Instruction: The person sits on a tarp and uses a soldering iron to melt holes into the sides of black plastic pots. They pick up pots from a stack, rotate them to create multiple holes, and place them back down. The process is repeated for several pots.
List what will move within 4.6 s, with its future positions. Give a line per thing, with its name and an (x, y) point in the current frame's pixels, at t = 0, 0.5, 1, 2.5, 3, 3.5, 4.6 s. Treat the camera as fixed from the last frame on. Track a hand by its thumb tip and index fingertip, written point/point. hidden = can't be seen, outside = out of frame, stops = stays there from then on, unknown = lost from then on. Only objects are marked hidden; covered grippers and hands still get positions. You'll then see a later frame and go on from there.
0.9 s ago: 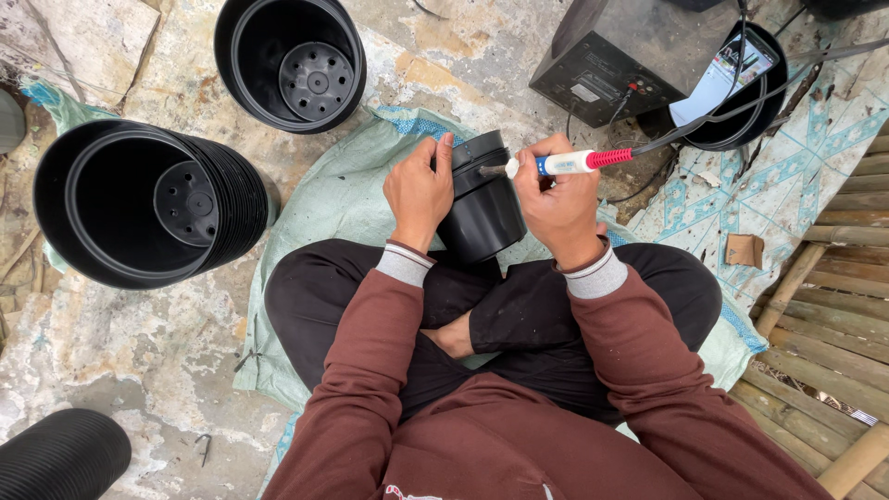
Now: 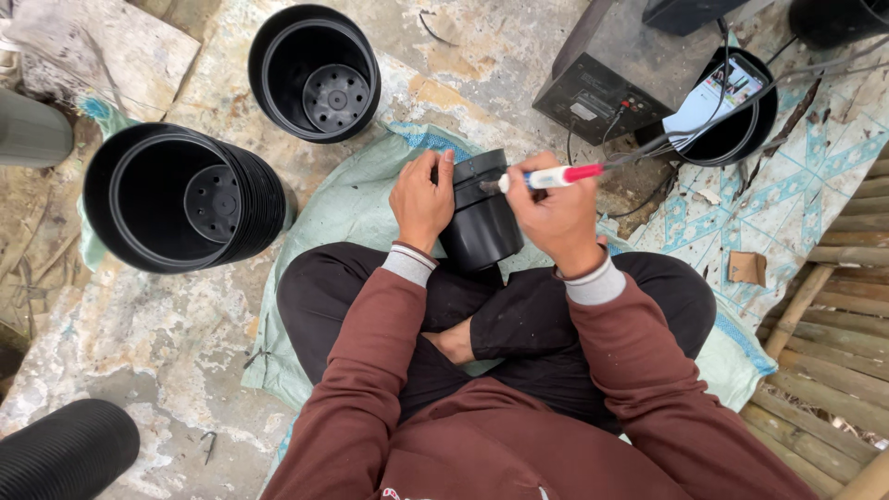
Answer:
soldering iron: (542, 178) (717, 124) (681, 110) (639, 128) (640, 131) (622, 137) (596, 141)
black plastic pot: (476, 212) (434, 172) (60, 237) (163, 199) stops
black plastic pot: (315, 75) (315, 75) (315, 75) (324, 76) (310, 64) (305, 57) (314, 63)
left hand: (454, 138)/(444, 164) (326, 144)/(370, 140) (204, 227)/(169, 213) (389, 107)/(364, 103) (374, 87)/(351, 93) (363, 89)/(346, 97) (291, 81)/(277, 75)
right hand: (517, 167)/(523, 175) (709, 97)/(689, 114) (673, 85)/(662, 100) (618, 101)/(601, 114) (620, 104)/(605, 118) (598, 111)/(585, 128) (581, 133)/(573, 117)

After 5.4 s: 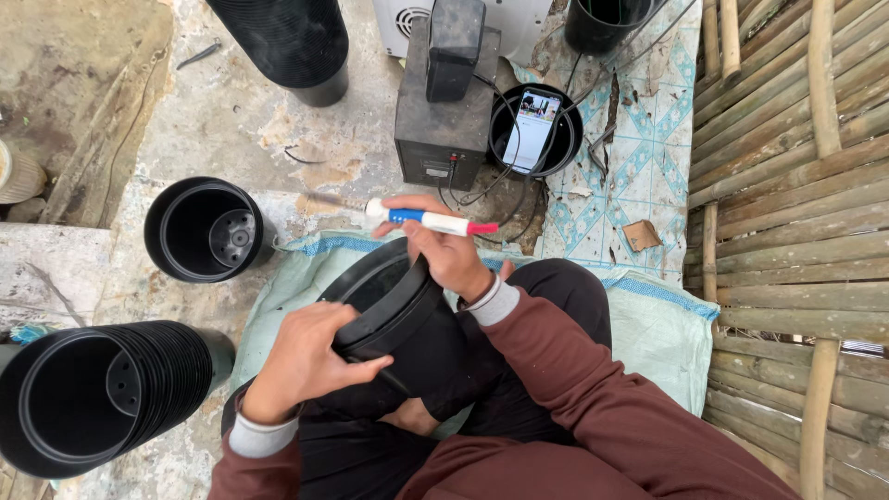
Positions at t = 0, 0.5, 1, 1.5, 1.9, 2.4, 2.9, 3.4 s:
soldering iron: (414, 218) (440, 192) (477, 194) (462, 217) (452, 223) (450, 223) (436, 229) (427, 235)
black plastic pot: (393, 317) (403, 304) (401, 281) stops
left hand: (384, 361)/(352, 328) (335, 260)/(342, 282) (361, 235)/(366, 262) (359, 227)/(367, 252) stops
right hand: (408, 222)/(389, 203) (423, 186)/(415, 184) (458, 188)/(450, 193) (435, 217)/(434, 220) (426, 224)/(425, 227) (424, 225)/(424, 225) (409, 230)/(415, 233) (395, 239)/(405, 240)

